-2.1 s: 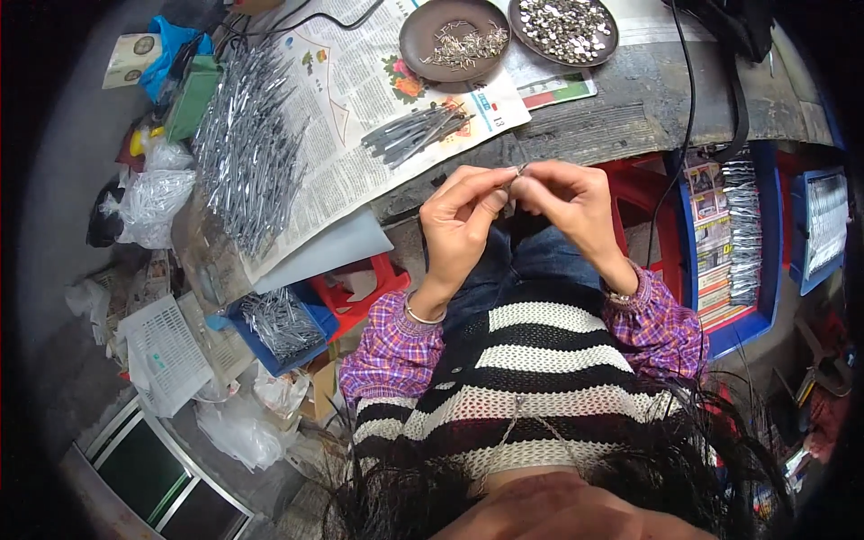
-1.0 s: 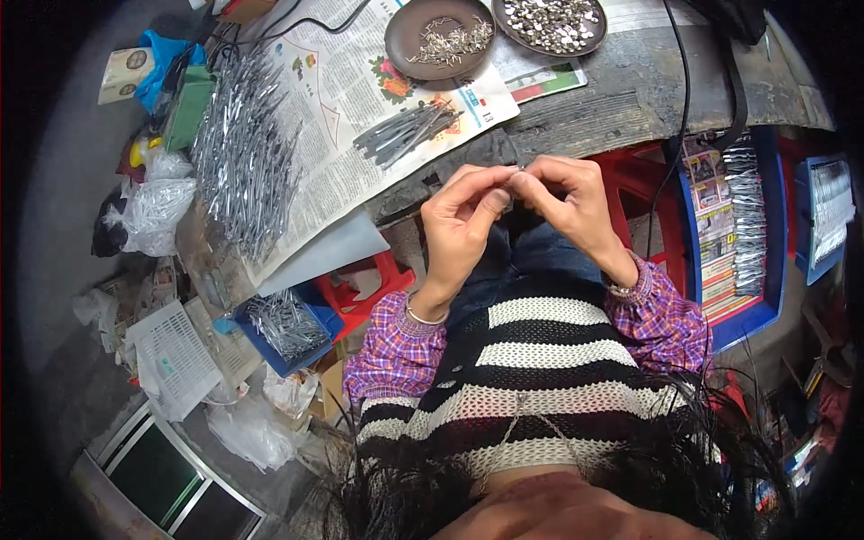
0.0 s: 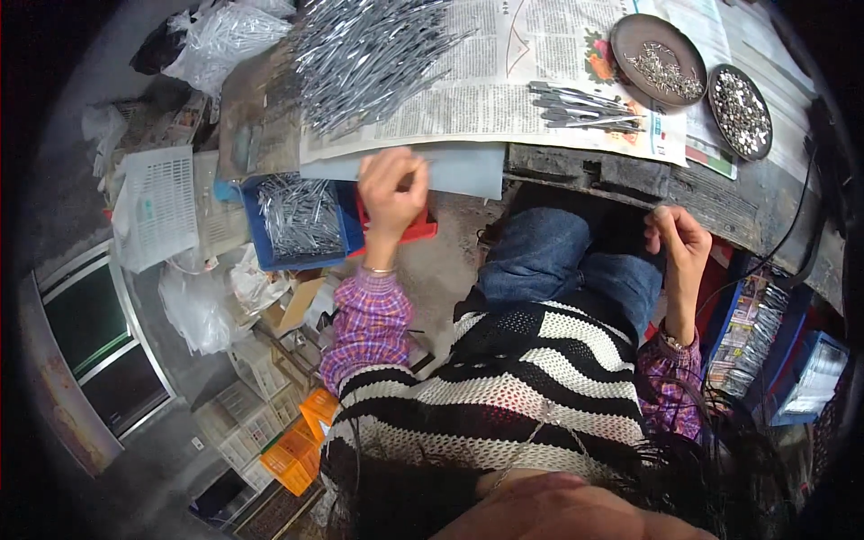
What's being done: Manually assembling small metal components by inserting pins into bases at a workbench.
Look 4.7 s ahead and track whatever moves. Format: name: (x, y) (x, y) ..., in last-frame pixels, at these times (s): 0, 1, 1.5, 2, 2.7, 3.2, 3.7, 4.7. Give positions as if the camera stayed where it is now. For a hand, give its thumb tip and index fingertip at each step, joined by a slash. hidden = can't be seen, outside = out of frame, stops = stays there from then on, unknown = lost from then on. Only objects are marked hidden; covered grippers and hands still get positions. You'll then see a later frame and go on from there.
left hand: (422, 164)/(420, 163) (594, 91)/(603, 82) (355, 124)/(355, 114) (338, 141)/(337, 136) (598, 183)/(626, 182) (590, 154)/(627, 102) (596, 175)/(623, 121) (502, 80)/(509, 107)
right hand: (660, 210)/(650, 219) (658, 208)/(647, 215) (665, 209)/(654, 218) (659, 210)/(649, 218) (627, 224)/(600, 215) (634, 231)/(631, 212) (626, 234)/(626, 216) (631, 227)/(619, 211)

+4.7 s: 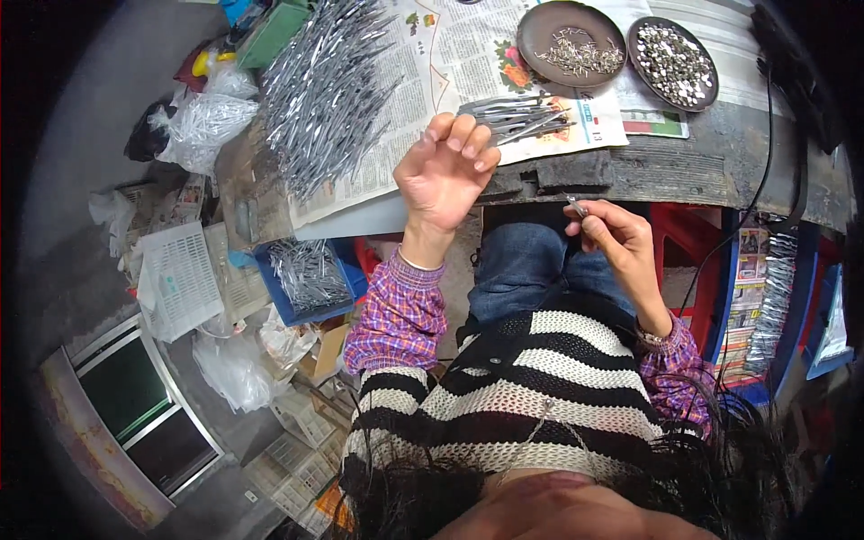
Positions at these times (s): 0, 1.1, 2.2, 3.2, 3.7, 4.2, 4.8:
slim metal blade piece: (579, 211) (585, 207) (637, 185) (582, 274) (580, 269) (582, 270) (573, 282)
left hand: (415, 130)/(434, 148) (405, 123)/(431, 155) (553, 57)/(554, 48) (534, 188)/(551, 196) unknown
right hand: (586, 221)/(572, 209) (593, 217)/(575, 207) (642, 196)/(631, 203) (583, 299)/(571, 282) (578, 312)/(558, 294) stops

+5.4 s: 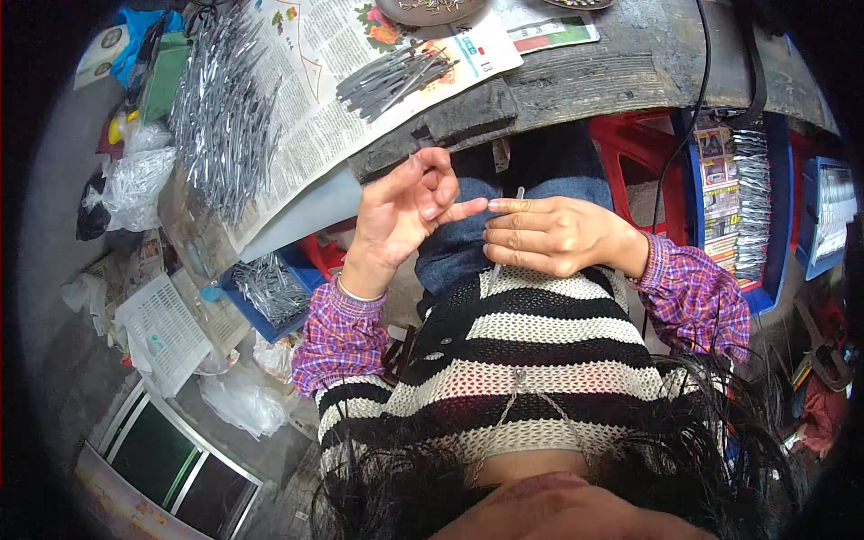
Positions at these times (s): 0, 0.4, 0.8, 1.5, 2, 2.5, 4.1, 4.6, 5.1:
slim metal blade piece: (510, 229) (511, 230) (512, 230) (512, 231) (498, 254) (494, 226) (513, 174) (526, 164) (531, 156)
tiny metal pin: hidden hidden hidden hidden hidden hidden hidden outside (505, 130)
left hand: (412, 160)/(447, 158) (414, 160)/(449, 162) (413, 161)/(449, 162) (420, 161)/(454, 164) (409, 157)/(446, 159) (388, 141)/(411, 166) (443, 2)/outside outside (491, 130)/(492, 121)
right hand: (523, 256)/(494, 244) (523, 257)/(495, 245) (523, 257)/(495, 244) (522, 259)/(498, 245) (520, 255)/(494, 243) (514, 231)/(502, 216) (531, 186)/(507, 175) (539, 177)/(513, 160) (538, 162)/(511, 142)

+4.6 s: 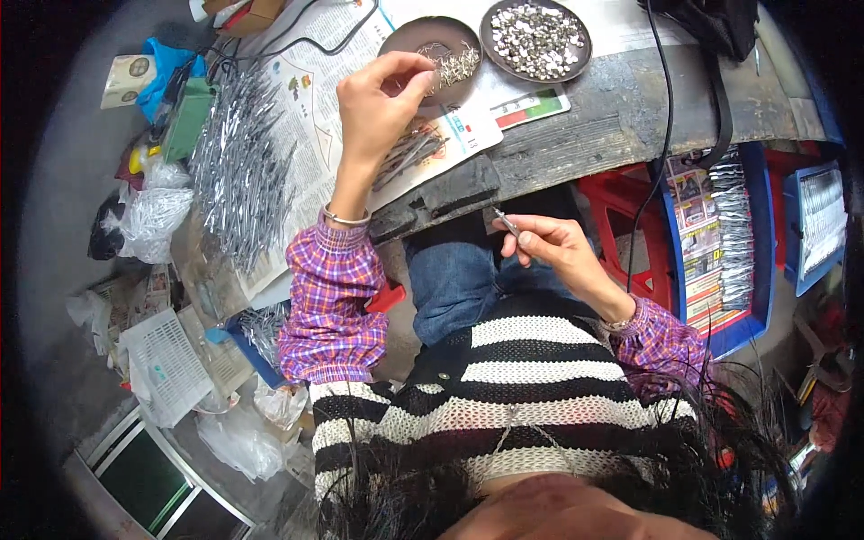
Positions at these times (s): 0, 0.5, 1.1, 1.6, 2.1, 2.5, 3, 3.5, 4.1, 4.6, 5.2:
slim metal blade piece: (510, 227) (513, 220) (509, 230) (501, 221) (495, 223) (466, 223) (453, 208) (449, 199) (473, 214) (477, 214) (494, 213)
tiny metal pin: (436, 69) (488, 199) hidden hidden hidden hidden hidden hidden hidden hidden hidden
left hand: (428, 75)/(430, 68) (477, 199)/(478, 191) (482, 212)/(481, 205) (477, 209)/(478, 207) (481, 221)/(476, 207) (461, 216)/(459, 203) (452, 210)/(450, 200) (450, 209)/(451, 186) (470, 227)/(474, 204) (471, 227)/(476, 205) (485, 230)/(493, 211)
right hand: (521, 238)/(499, 224) (519, 225)/(496, 208) (513, 232)/(491, 212) (507, 238)/(491, 210) (506, 243)/(488, 213) (533, 201)/(516, 178) (558, 85)/(544, 65) (530, 150)/(527, 138) (491, 216)/(495, 200) (492, 215)/(498, 201) (503, 212)/(501, 189)

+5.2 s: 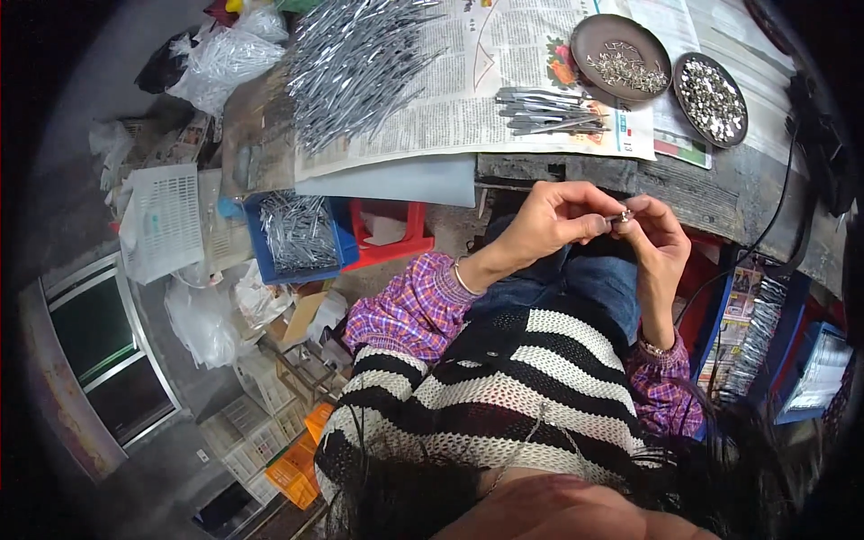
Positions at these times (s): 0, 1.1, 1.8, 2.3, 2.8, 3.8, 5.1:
slim metal blade piece: (617, 219) (608, 210) (604, 209) (597, 211) (414, 158) (451, 131) hidden
small shiny metal cap: (626, 215) (618, 205) (613, 206) (606, 209) hidden hidden hidden
left hand: (606, 229)/(620, 217) (596, 218)/(610, 205) (594, 218)/(600, 202) (589, 222)/(599, 207) (415, 163)/(418, 154) (450, 138)/(452, 129) (406, 87)/(407, 74)
right hand: (623, 222)/(630, 202) (624, 211)/(625, 202) (658, 470)/(532, 475) outside/(491, 512) (569, 398)/(530, 368) (519, 256)/(506, 237) (587, 249)/(568, 232)

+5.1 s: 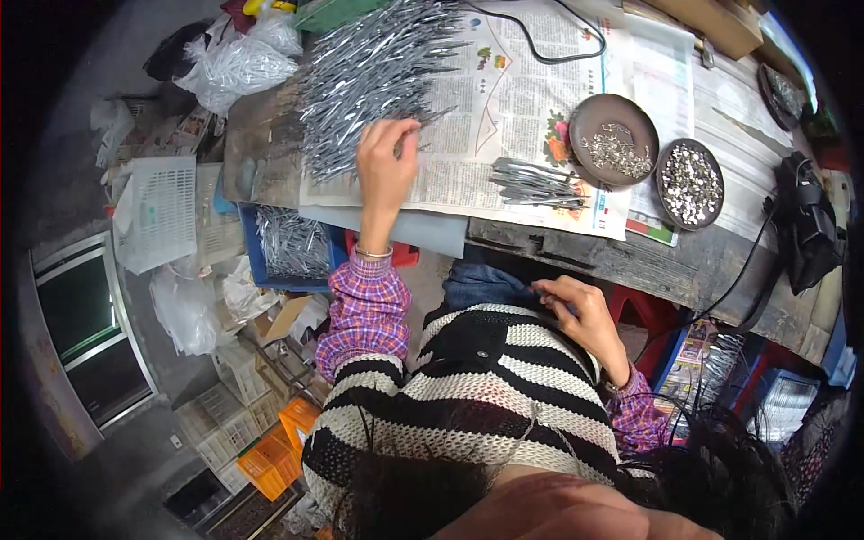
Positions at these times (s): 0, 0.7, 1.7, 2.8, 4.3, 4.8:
slim metal blade piece: hidden (428, 116) (603, 237) (607, 251) (598, 240) (593, 235)
tiny metal pin: hidden hidden hidden (607, 207) (597, 224) (590, 224)
left hand: (414, 139)/(416, 127) (418, 114)/(421, 106) (590, 153)/(603, 141) (598, 202)/(605, 195) (593, 226)/(594, 209) (588, 223)/(590, 215)
right hand: (555, 301)/(540, 286) (533, 298)/(523, 280) (608, 258)/(599, 232) (614, 252)/(603, 226) (598, 258)/(597, 228) (598, 260)/(598, 232)

